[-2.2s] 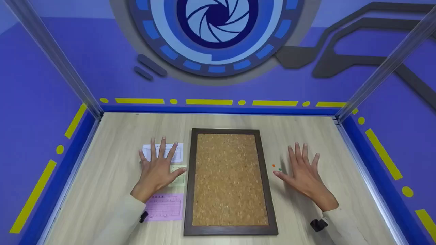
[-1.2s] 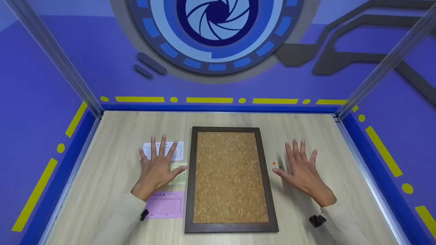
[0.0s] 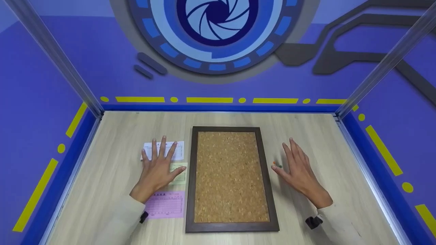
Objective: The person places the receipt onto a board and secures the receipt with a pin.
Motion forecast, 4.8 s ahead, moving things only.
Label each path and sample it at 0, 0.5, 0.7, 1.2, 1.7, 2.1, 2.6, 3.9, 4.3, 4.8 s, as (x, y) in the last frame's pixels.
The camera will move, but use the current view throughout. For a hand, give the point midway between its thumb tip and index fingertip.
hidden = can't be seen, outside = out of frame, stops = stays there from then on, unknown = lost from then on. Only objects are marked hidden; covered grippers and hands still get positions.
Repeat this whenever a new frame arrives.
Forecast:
left hand: (183, 158) (181, 158) (180, 157) (179, 159) (179, 160) (179, 161) (178, 163) (174, 163) (172, 163) (168, 163)
right hand: (280, 158) (278, 159) (277, 159) (275, 162) (270, 164) (268, 165) (266, 165) (264, 167) (264, 169) (265, 172)

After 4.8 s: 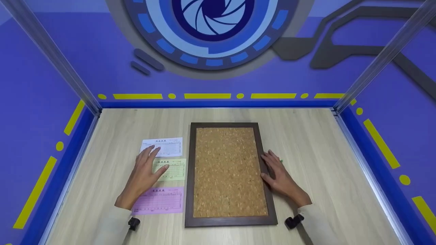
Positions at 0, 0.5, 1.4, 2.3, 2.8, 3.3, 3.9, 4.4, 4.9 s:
left hand: (167, 159) (162, 157) (154, 157) (151, 163) (149, 165) (148, 165) (147, 163) (148, 164) (148, 167)

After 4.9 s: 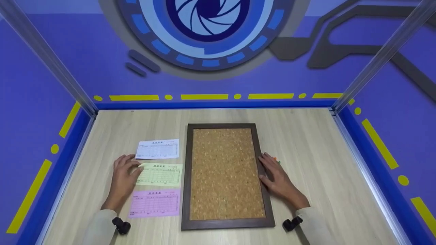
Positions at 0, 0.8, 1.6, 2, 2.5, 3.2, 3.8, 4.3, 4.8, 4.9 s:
light green paper receipt: (159, 174) (156, 176) (153, 174) (153, 172) (152, 168) (152, 165) (154, 163) (157, 163) (159, 162) (160, 162)
left hand: (145, 169) (141, 167) (139, 166) (139, 165) (138, 162) (137, 159) (139, 157) (141, 157) stops

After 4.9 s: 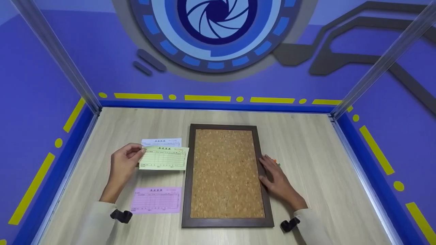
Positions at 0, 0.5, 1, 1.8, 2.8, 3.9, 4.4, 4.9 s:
light green paper receipt: (164, 159) (168, 157) (173, 158) (179, 156) (186, 155) (194, 155) (199, 154) (203, 154)
left hand: (148, 152) (153, 151) (157, 150) (164, 149) (170, 149) (177, 148) (181, 148) (186, 147)
right hand: (261, 170) (261, 170) (261, 169) (261, 169) (248, 164) (229, 162) (223, 162) (224, 164)

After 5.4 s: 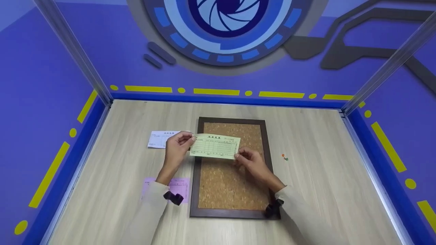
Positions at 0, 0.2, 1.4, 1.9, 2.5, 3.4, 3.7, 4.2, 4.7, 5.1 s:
light green paper receipt: (215, 146) (217, 146) (228, 145) stops
left hand: (197, 140) (199, 140) (210, 140) (213, 141) stops
right hand: (237, 158) (239, 158) (250, 156) (252, 157) stops

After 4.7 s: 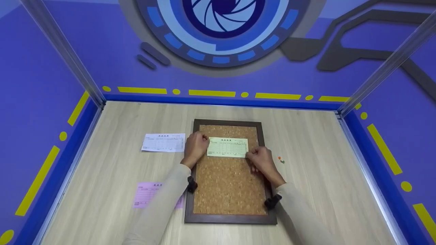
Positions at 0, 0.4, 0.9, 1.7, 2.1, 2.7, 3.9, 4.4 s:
right hand: (251, 159) (251, 159) (251, 159) (251, 158) (251, 155) (252, 154) (264, 152) (269, 154)

